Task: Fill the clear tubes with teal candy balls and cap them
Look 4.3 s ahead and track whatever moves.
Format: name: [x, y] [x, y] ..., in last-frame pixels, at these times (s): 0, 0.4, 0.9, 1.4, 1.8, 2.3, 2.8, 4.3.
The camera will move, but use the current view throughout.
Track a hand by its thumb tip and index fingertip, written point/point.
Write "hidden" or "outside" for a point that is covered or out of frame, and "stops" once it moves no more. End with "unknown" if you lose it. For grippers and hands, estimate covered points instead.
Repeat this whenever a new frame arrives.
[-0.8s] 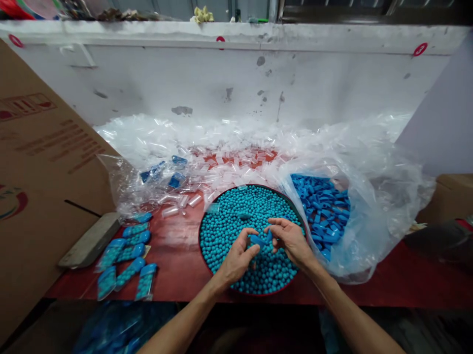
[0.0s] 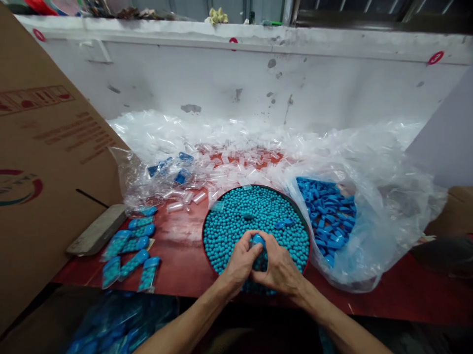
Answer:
candy-filled tube with blue cap: [258, 248] [255, 250] [179, 246] [161, 250] stops
clear tube of teal candy: [248, 216] [248, 216] [249, 218] [246, 219] [252, 231] [250, 231] [253, 235] [253, 249]
blue tube cap: [284, 224] [284, 224] [284, 224] [284, 224] [282, 223] [253, 223] [253, 225] [250, 236]
left hand: [265, 244]/[264, 236] [260, 246]/[258, 239] [186, 239]/[182, 228] [245, 224]/[246, 214] [256, 228]/[254, 227] [256, 231]/[255, 225] [255, 233]/[254, 223] [256, 239]/[255, 231]
right hand: [254, 266]/[256, 232] [247, 272]/[251, 232] [251, 225]/[248, 208] [251, 222]/[246, 215] [282, 214]/[290, 217] [261, 224]/[256, 219] [260, 227]/[255, 225] [247, 263]/[248, 228]

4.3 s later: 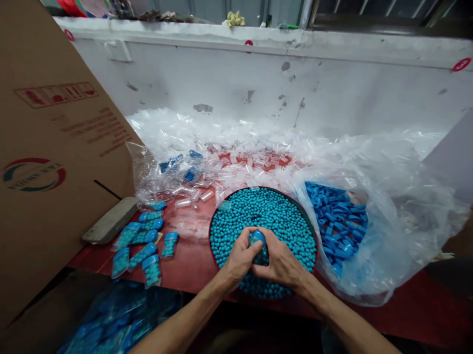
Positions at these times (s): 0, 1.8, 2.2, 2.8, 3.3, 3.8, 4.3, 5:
candy-filled tube with blue cap: [170, 245] [170, 245] [164, 235] hidden hidden hidden hidden hidden
bunch of capped candy tubes: [138, 245] [130, 256] [133, 253] [119, 262] [89, 299] hidden hidden hidden
left hand: [263, 241]/[262, 232] [160, 226]/[156, 218] [157, 215]/[153, 213] [155, 229]/[161, 222] [92, 289]/[103, 278] [184, 210]/[186, 212] [231, 201]/[230, 194] [247, 212]/[247, 207]
right hand: [253, 264]/[255, 229] [176, 269]/[168, 229] [162, 254]/[167, 220] [145, 271]/[146, 238] [88, 340]/[105, 312] [250, 181]/[248, 179] [248, 202]/[244, 195] [261, 267]/[253, 256]

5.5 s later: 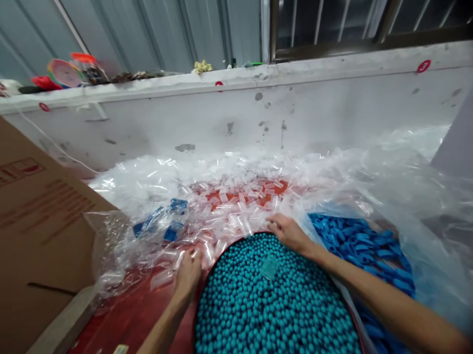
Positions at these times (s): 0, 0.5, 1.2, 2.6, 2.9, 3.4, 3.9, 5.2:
handful of empty clear tubes: [240, 224] [239, 222] [249, 253] [247, 296] stops
left hand: [201, 250]/[201, 249] [231, 221]/[234, 219] [244, 261]/[245, 252] outside/[279, 321] outside/[277, 317] outside/[287, 347] outside/[257, 353] outside/[201, 334]
right hand: [270, 227]/[265, 223] [247, 215]/[246, 219] [256, 248]/[249, 245] [273, 339]/[257, 308] outside/[260, 315] outside [261, 277]/[263, 259] [262, 317]/[260, 312]

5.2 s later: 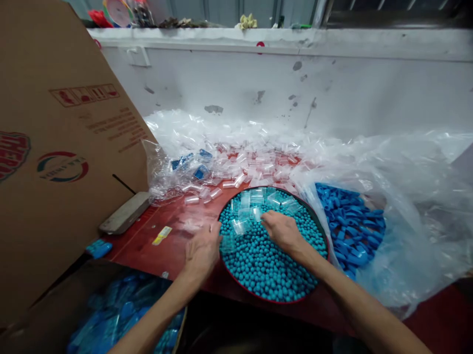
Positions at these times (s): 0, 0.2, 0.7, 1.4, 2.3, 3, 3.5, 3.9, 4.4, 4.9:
stack of clear tubes: hidden hidden [250, 239] [256, 248] [267, 251] [268, 250] [268, 258] [273, 249] stops
left hand: [220, 234]/[220, 224] [223, 245]/[235, 234] [247, 243]/[252, 236] [257, 261]/[260, 242] [264, 259]/[269, 236] [264, 269]/[268, 234] [265, 269]/[268, 244] [268, 266]/[271, 235] [277, 271]/[272, 224] unknown
right hand: [263, 223]/[261, 223] [247, 230]/[238, 225] [274, 248]/[261, 244] [251, 224]/[249, 226] [278, 229]/[280, 224] [274, 245]/[263, 242] [259, 218]/[256, 211] [278, 238]/[276, 242] [282, 243]/[276, 245] [263, 225]/[259, 218]

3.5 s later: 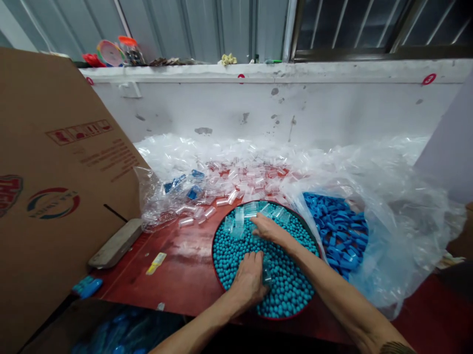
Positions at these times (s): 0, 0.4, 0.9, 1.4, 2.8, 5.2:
stack of clear tubes: [265, 273] [269, 264] [270, 262] [267, 263] hidden [267, 248]
left hand: [263, 285]/[264, 259] [266, 282]/[266, 249] [275, 286]/[266, 238] unknown
right hand: [253, 234]/[250, 226] [272, 251]/[271, 256] [278, 256]/[272, 259] [257, 240]/[253, 233] [269, 233]/[265, 225] [276, 223]/[272, 219]

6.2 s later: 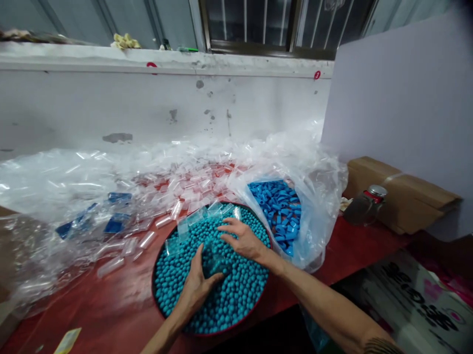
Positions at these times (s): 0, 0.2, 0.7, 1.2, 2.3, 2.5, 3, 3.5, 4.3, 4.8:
stack of clear tubes: [215, 261] [213, 262] [214, 263] [217, 264] [214, 266] [206, 269] [208, 260] stops
handful of blue caps: hidden [274, 207] [273, 216] [269, 215] [249, 235] stops
left hand: [220, 270]/[204, 245] [213, 273]/[204, 254] [215, 274]/[211, 265] [219, 278]/[217, 262] [214, 277]/[219, 271] [202, 279]/[207, 274] [224, 289]/[227, 286] [222, 299]/[229, 273] [229, 279]/[228, 274] [237, 284]/[235, 273]
right hand: [224, 238]/[219, 231] [266, 200]/[260, 197] [267, 214]/[267, 213] [265, 209]/[264, 207] [228, 278]/[222, 276] [222, 271]/[214, 260] [250, 250]/[248, 248] [237, 274]/[235, 272] [235, 275]/[232, 274] [234, 262]/[232, 262]

